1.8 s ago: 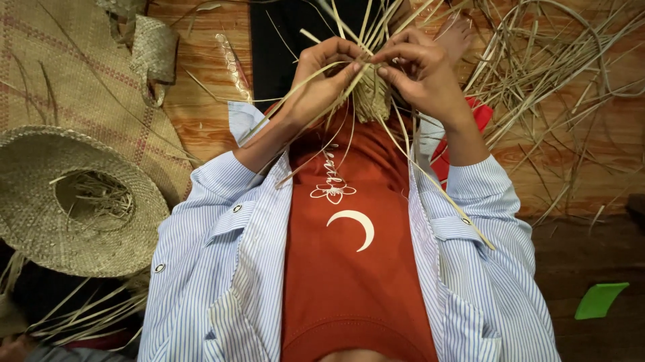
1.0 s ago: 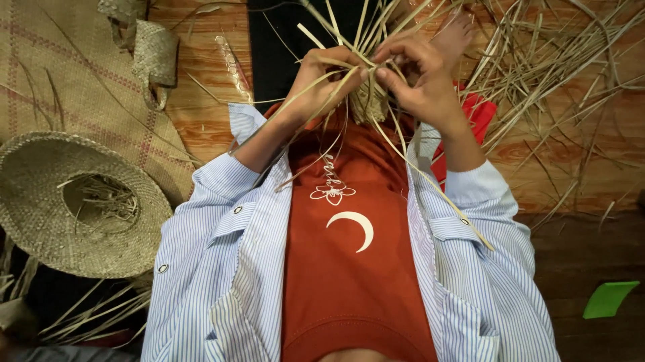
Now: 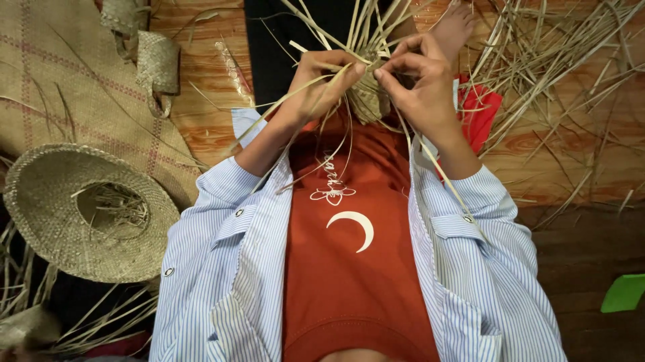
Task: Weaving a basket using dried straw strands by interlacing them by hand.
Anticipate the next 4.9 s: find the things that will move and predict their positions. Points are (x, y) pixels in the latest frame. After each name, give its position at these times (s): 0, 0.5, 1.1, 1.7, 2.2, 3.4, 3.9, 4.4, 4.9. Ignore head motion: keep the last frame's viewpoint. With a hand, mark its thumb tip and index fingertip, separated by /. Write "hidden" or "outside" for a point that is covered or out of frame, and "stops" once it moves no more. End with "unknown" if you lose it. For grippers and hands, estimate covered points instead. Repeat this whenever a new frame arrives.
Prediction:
left hand: (364, 69)/(363, 76) (360, 74)/(362, 77) (359, 76)/(363, 77) (363, 88)/(356, 77) (367, 91)/(357, 85) (361, 83)/(359, 72) (367, 71)/(368, 74) (345, 91)/(371, 68) (365, 81)/(370, 72)
right hand: (378, 73)/(382, 73) (377, 74)/(383, 81) (358, 95)/(366, 95) (378, 70)/(382, 73) (377, 67)/(378, 70) (374, 79)/(379, 77) (369, 82)/(379, 79) (374, 80)/(378, 76) (369, 87)/(373, 77)

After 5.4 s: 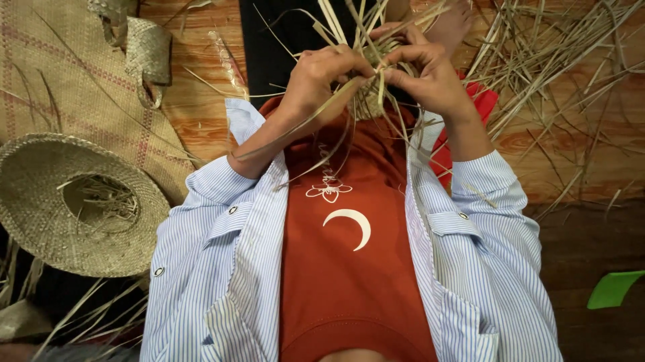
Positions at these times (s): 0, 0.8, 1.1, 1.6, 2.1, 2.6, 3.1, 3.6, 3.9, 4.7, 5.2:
partly woven straw basket: (370, 85) (368, 84) (365, 84) (366, 85) (366, 87) (363, 82) (368, 67) (362, 87) (369, 80) stops
left hand: (363, 83)/(368, 76) (376, 75)/(363, 81) (365, 63)/(361, 73) (359, 72)/(364, 65) (365, 73)/(359, 71) (353, 61)/(332, 56) (358, 124)/(373, 117) (362, 60)/(371, 53) (364, 63)/(359, 64) (366, 58)/(360, 63) (358, 59)/(351, 67)
right hand: (379, 79)/(378, 74) (375, 70)/(377, 65) (372, 76)/(374, 71) (374, 73)/(376, 68) (370, 79)/(375, 71) (377, 78)/(376, 72) (390, 70)/(387, 64) (379, 76)/(380, 69) (376, 73)/(377, 64) (374, 68)/(382, 66) (377, 64)/(380, 63)

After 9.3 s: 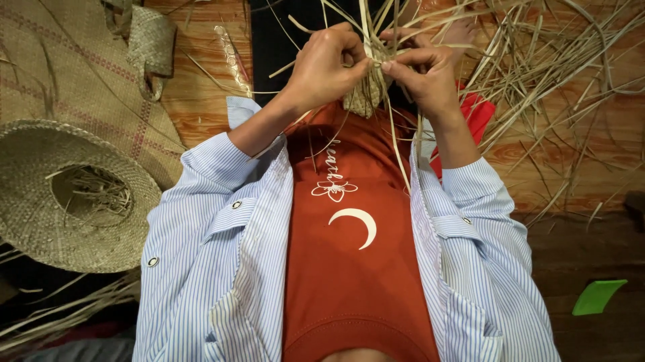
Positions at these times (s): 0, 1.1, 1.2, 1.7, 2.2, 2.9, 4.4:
left hand: (364, 62)/(355, 69) (378, 66)/(368, 58) (377, 67)/(367, 59) (368, 61)/(374, 56) (372, 74)/(368, 71) (369, 71)/(369, 63) (369, 68)/(373, 64)
right hand: (383, 69)/(386, 67) (380, 76)/(376, 72) (383, 67)/(380, 76) (381, 66)/(383, 71) (383, 64)/(383, 71) (379, 71)/(383, 67) (396, 74)/(386, 68)

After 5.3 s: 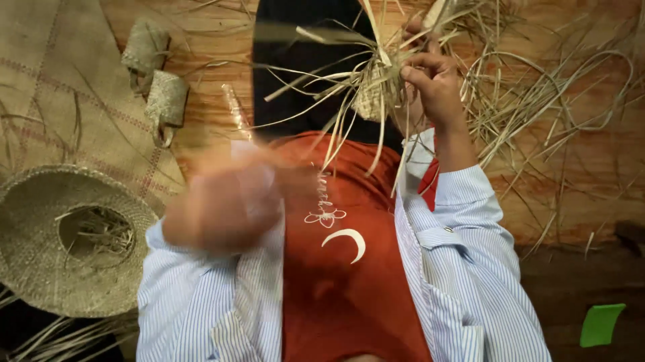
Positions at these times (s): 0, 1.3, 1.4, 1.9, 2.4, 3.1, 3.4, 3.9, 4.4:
partly woven straw basket: (379, 88) (352, 106) (352, 109) (350, 112) (354, 117) (352, 106) (362, 100) (377, 96) (365, 102)
left hand: (279, 162)/(284, 152) (354, 98)/(347, 91) (340, 97)/(336, 92) (341, 92)/(340, 96) (346, 105)/(353, 101) (335, 125)/(347, 111) (335, 159)/(353, 151) (234, 75)/(241, 86) (242, 76)/(236, 57)
right hand: (401, 77)/(395, 73) (362, 99)/(361, 94) (364, 95)/(360, 90) (358, 95)/(363, 100) (360, 94)/(368, 105) (367, 90)/(365, 93) (375, 78)/(375, 78) (396, 70)/(397, 71) (384, 77)/(385, 78)

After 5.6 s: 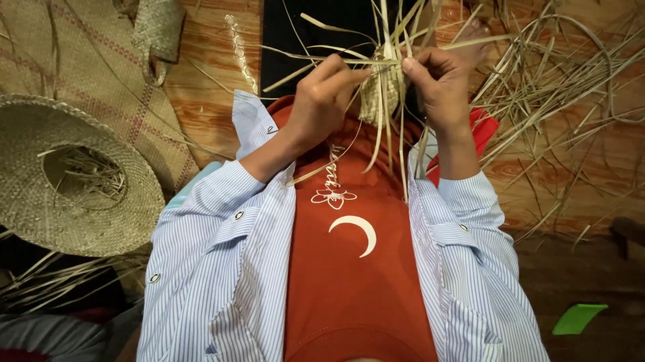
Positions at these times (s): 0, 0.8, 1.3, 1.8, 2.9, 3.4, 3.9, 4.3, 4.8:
partly woven straw basket: (384, 88) (378, 91) (378, 96) (385, 91) (398, 111) (377, 126) (379, 116) (391, 108) (397, 109)
left hand: (355, 81)/(367, 74) (324, 87)/(323, 87) (407, 40)/(416, 26) (325, 114)/(321, 108) (342, 71)/(349, 67) (370, 79)/(370, 77) (343, 73)/(346, 71) (311, 44)/(318, 22) (417, 72)/(415, 69)
right hand: (404, 63)/(407, 67) (399, 66)/(401, 71) (394, 74)/(396, 71) (404, 69)/(410, 79) (448, 86)/(443, 57) (379, 93)/(381, 85) (397, 102)/(398, 97) (462, 84)/(456, 80) (430, 68)/(431, 65)

